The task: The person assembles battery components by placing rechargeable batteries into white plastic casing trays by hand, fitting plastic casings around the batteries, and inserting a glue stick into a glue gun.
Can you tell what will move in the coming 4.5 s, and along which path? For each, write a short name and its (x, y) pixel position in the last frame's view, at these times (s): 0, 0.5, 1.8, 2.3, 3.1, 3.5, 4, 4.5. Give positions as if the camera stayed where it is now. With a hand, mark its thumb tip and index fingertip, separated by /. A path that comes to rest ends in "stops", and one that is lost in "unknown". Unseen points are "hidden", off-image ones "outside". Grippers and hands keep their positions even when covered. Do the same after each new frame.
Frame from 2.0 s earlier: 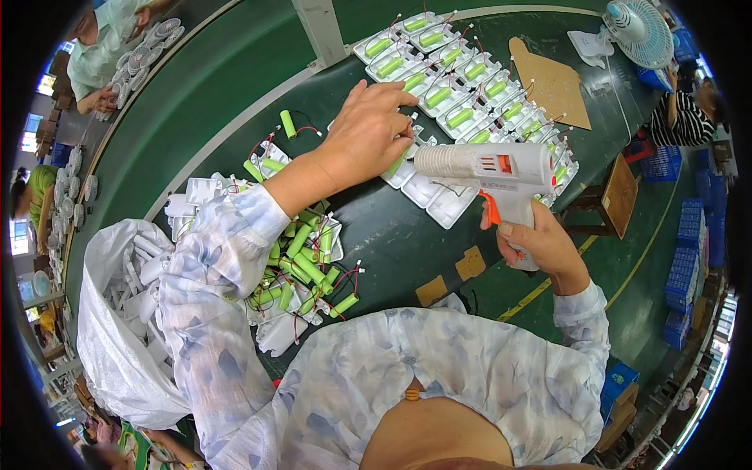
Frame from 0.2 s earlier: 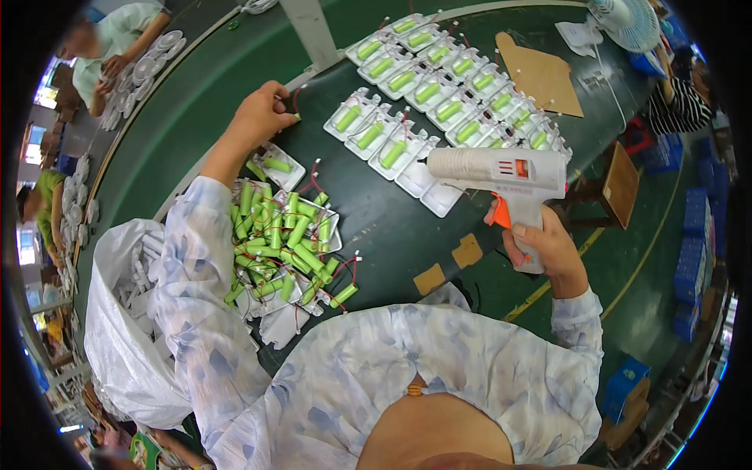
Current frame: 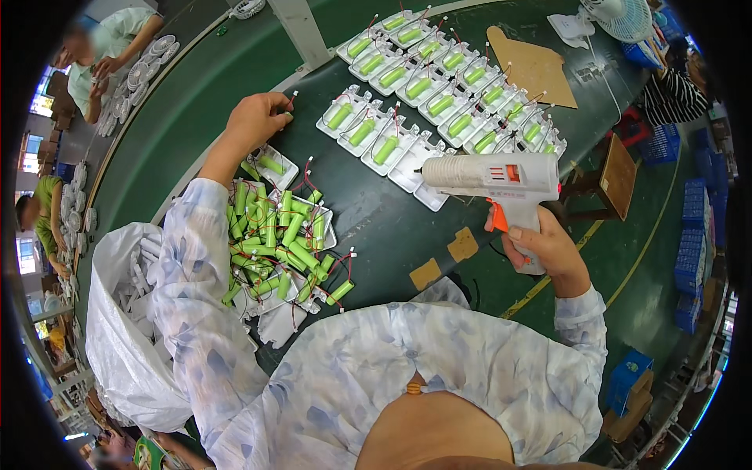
white hot glue gun with orange trigger: (505, 182) (505, 183) (513, 182) (509, 175) (507, 179) (529, 199) (525, 208) (524, 208)
green battery with wire lead: (283, 114) (337, 121) (415, 164) stops
green battery with wire lead: (271, 163) (271, 163) (271, 163) (274, 165) (277, 168) (273, 170) (267, 160) (429, 189)
left hand: (288, 119)/(285, 110) (336, 103)/(333, 102) (419, 146)/(421, 135) (330, 116)/(331, 104) (281, 148)/(270, 141) (288, 148)/(268, 146) (261, 136)/(257, 135) (437, 164)/(434, 158)
right hand: (513, 229)/(496, 224) (510, 230)/(498, 231) (514, 233)/(496, 216) (512, 222)/(494, 210) (515, 224)/(495, 201) (530, 247)/(513, 231) (524, 256)/(514, 254) (523, 258)/(506, 240)

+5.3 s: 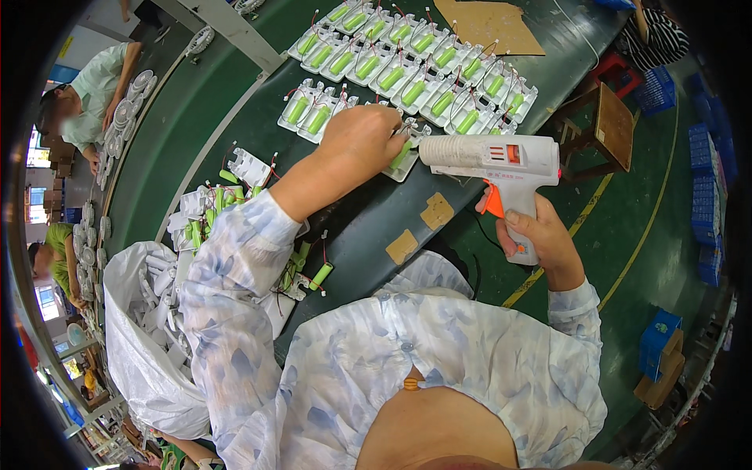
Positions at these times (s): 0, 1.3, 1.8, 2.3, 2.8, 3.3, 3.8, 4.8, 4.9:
white hot glue gun with orange trigger: (503, 162) (503, 165) (481, 141) (482, 129) (482, 128) (480, 126) (462, 116) (446, 114) (446, 115)
green battery with wire lead: (344, 131) (344, 131) (308, 109) (312, 99) stops
green battery with wire lead: (374, 136) (374, 136) (338, 116) (337, 113) (337, 113) (339, 108) stops
green battery with wire lead: (401, 154) (401, 154) (359, 134) (356, 129) (356, 129) (360, 122) stops
white casing tray with green battery: (297, 109) (297, 109) (297, 109) (271, 87) (282, 79) stops
white casing tray with green battery: (318, 120) (318, 120) (318, 120) (290, 96) (299, 90) stops
white plastic casing tray: (346, 132) (346, 132) (311, 110) (314, 99) stops
white plastic casing tray: (374, 138) (374, 138) (341, 117) (339, 114) (339, 114) (342, 108) stops
white plastic casing tray: (404, 157) (404, 156) (361, 135) (359, 129) (359, 129) (361, 122) stops
white plastic casing tray: (249, 168) (249, 168) (249, 168) (249, 168) (249, 168) (249, 168) (250, 173) (386, 189) (385, 184)
left hand: (397, 136)/(392, 130) (398, 188)/(385, 180) (350, 162)/(340, 154) (283, 125)/(261, 107) (286, 116)/(267, 102) (336, 127)/(316, 108) (247, 161)/(249, 156) (385, 218)/(374, 218) (385, 215)/(375, 213)
right hand: (507, 215)/(491, 200) (512, 212)/(489, 193) (493, 189)/(464, 169) (497, 176)/(462, 152) (495, 176)/(461, 151) (495, 176)/(460, 151) (485, 165)/(447, 140) (474, 166)/(433, 141) (474, 167)/(433, 142)

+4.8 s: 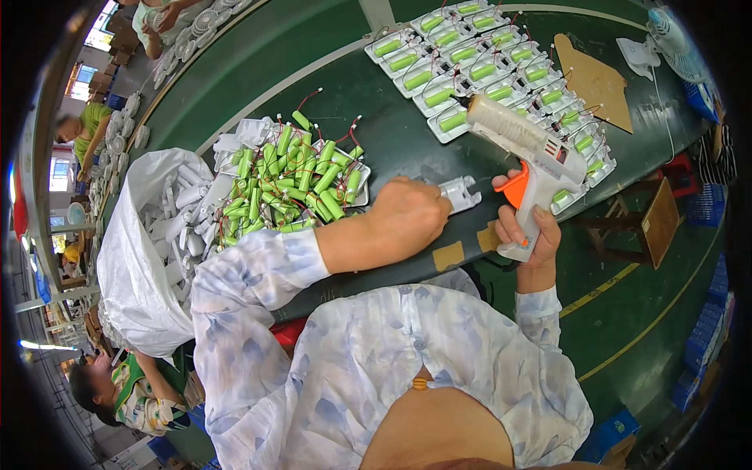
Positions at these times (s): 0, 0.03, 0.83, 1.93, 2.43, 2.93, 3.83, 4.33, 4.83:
white hot glue gun with orange trigger: (536, 150) (535, 151) (531, 142) (538, 141) (534, 146) (534, 148) (538, 152) (576, 185) (586, 196)
white plastic casing tray: (457, 195) (458, 190) (464, 161) stops
white plastic casing tray: hidden hidden (294, 271) (282, 260) (262, 259) (248, 208) (411, 175) stops
white plastic casing tray: hidden hidden hidden hidden (260, 288) (276, 220) (457, 236) (501, 231) (497, 202)
white plastic casing tray: hidden hidden hidden hidden hidden hidden (430, 278) (451, 240) (477, 220)
left hand: (440, 221)/(430, 217) (441, 218)/(433, 212) (309, 292)/(300, 282) (279, 276)/(274, 244) (260, 281)/(260, 265) (236, 228)/(236, 207) (408, 259)/(426, 251) (445, 218)/(447, 212) (444, 227)/(470, 211)
right hand: (542, 208)/(513, 169) (541, 209)/(512, 169) (541, 200)/(515, 163) (538, 191)/(519, 154) (539, 199)/(518, 159) (536, 204)/(513, 163) (534, 203)/(510, 162) (557, 237)/(543, 188) (560, 240)/(553, 193)

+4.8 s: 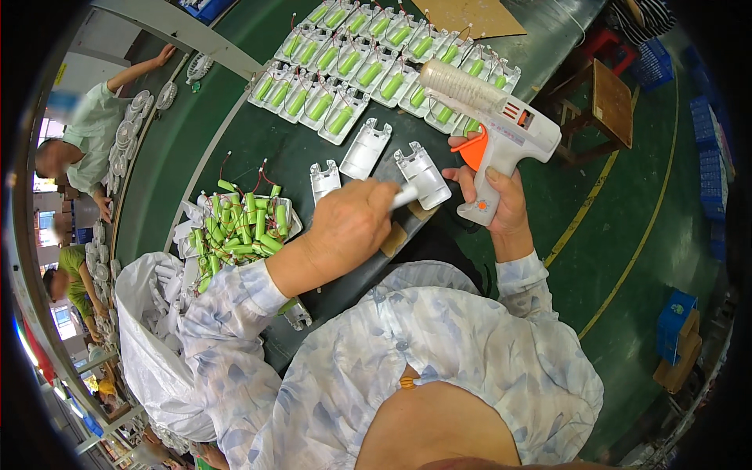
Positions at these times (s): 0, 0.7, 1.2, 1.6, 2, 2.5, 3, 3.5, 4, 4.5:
white hot glue gun with orange trigger: (499, 116) (486, 126) (504, 129) (509, 127) (502, 131) (502, 125) (501, 124) (506, 122) (493, 95) (476, 104)
white plastic casing tray: (422, 176) (422, 176) (422, 176) (422, 176) (422, 176) (422, 176) (387, 165) (372, 170) stops
white plastic casing tray: (402, 196) (405, 230) (419, 201) (430, 217) (412, 201) (416, 183) (413, 186) (406, 183) stops
left hand: (381, 216)/(395, 191) (389, 244)/(398, 225) (406, 235)/(409, 197) (404, 222)/(408, 209) (396, 209)/(397, 194) (409, 209)/(397, 194) (396, 225)/(394, 197) (364, 229)/(361, 208) (279, 159)/(262, 163) (275, 133)/(269, 135)
right hand: (493, 172)/(468, 132) (477, 183)/(455, 143) (495, 186)/(474, 146) (501, 183)/(479, 144) (495, 185)/(473, 147) (495, 180)/(473, 141) (493, 180)/(471, 140) (504, 174)/(480, 135) (506, 157)/(477, 114) (485, 169)/(466, 134)

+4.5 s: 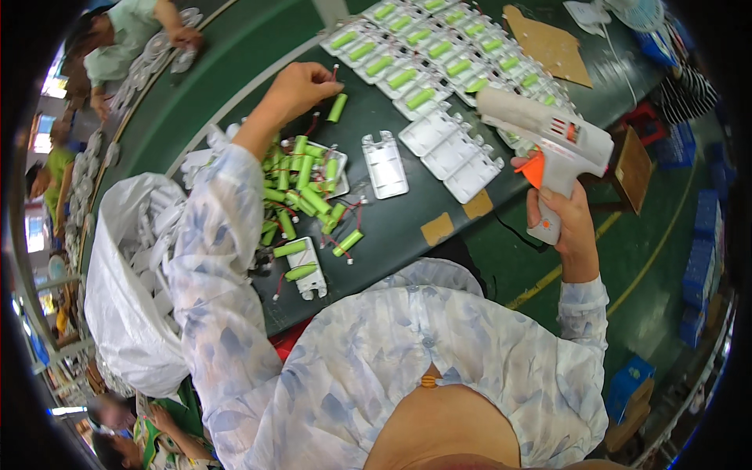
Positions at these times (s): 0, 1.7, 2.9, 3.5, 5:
white hot glue gun with orange trigger: (552, 135) (527, 156) (526, 152) (542, 175) (539, 189)
green battery with wire lead: (337, 107) (426, 141) (427, 134) stops
green battery with wire lead: hidden (331, 222) (337, 213) (397, 206) (447, 151)
left hand: (339, 87)/(330, 87) (431, 123)/(433, 114) (333, 226)/(331, 223) (390, 231)/(372, 224) (445, 148)/(444, 144)
right hand: (545, 192)/(532, 156) (527, 211)/(511, 194) (522, 205)/(508, 190) (540, 230)/(522, 208) (532, 241)/(518, 224)

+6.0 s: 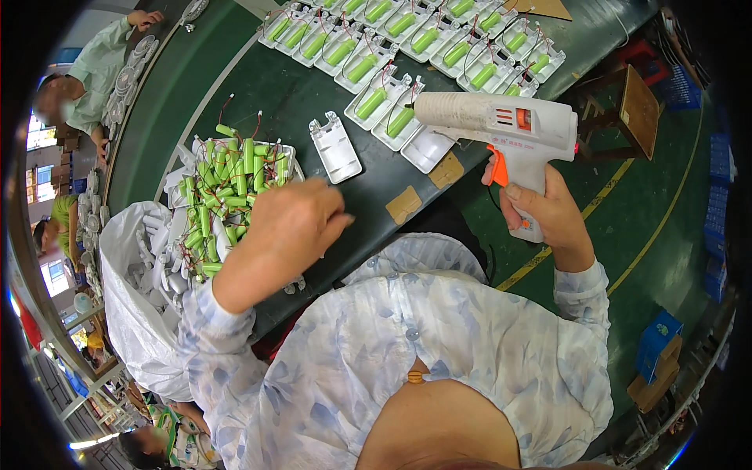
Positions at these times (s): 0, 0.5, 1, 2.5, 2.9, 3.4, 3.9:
white hot glue gun with orange trigger: (511, 127) (516, 135) (516, 137) (539, 177) (541, 177) (534, 164) (545, 176)
green battery with wire lead: (315, 226) (316, 222) (322, 226) (435, 150) (428, 149) (427, 145) (427, 142)
left hand: (340, 217)/(332, 209) (317, 247)/(314, 239) (320, 233)/(316, 221) (431, 131)/(434, 124) (432, 128)/(437, 119) (401, 173)/(401, 161) (404, 167)/(403, 158)
right hand: (508, 187)/(497, 173) (511, 197)/(501, 182) (518, 200)/(498, 175) (534, 234)/(519, 203) (531, 236)/(519, 209) (524, 224)/(515, 205) (532, 234)/(526, 217)

